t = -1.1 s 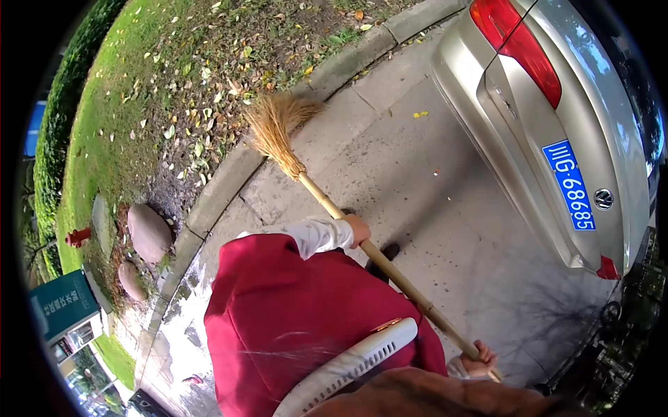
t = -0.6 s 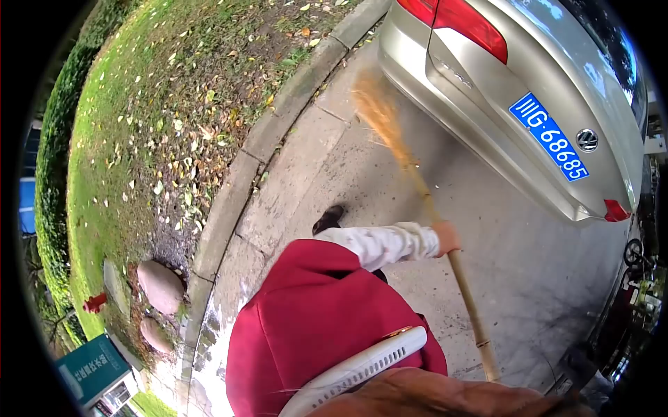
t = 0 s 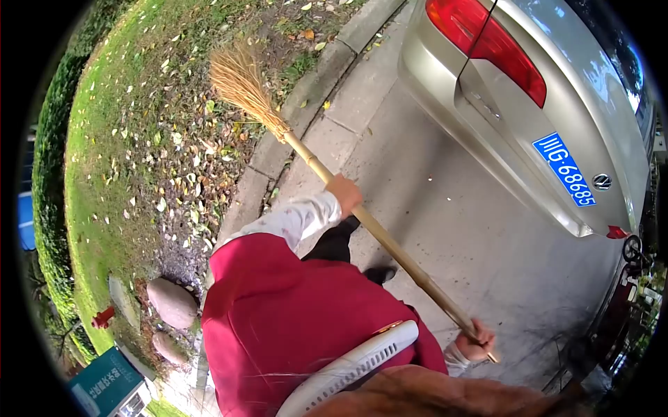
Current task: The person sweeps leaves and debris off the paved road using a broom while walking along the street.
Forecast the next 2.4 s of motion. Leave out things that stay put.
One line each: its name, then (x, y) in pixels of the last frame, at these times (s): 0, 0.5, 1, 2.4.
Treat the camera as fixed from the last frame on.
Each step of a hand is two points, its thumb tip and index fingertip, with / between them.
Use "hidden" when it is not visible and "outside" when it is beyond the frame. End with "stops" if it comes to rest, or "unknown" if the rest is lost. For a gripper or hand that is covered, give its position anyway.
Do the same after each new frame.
straw broom with bamboo handle: (319, 169) (324, 247) (376, 287) (269, 365)
left hand: (347, 207)/(350, 204) (364, 275)/(365, 271) (408, 317)/(413, 314) (294, 368)/(296, 364)
right hand: (493, 341)/(484, 346) (521, 351)/(511, 355) (524, 413)/(516, 415) (422, 410)/(418, 412)

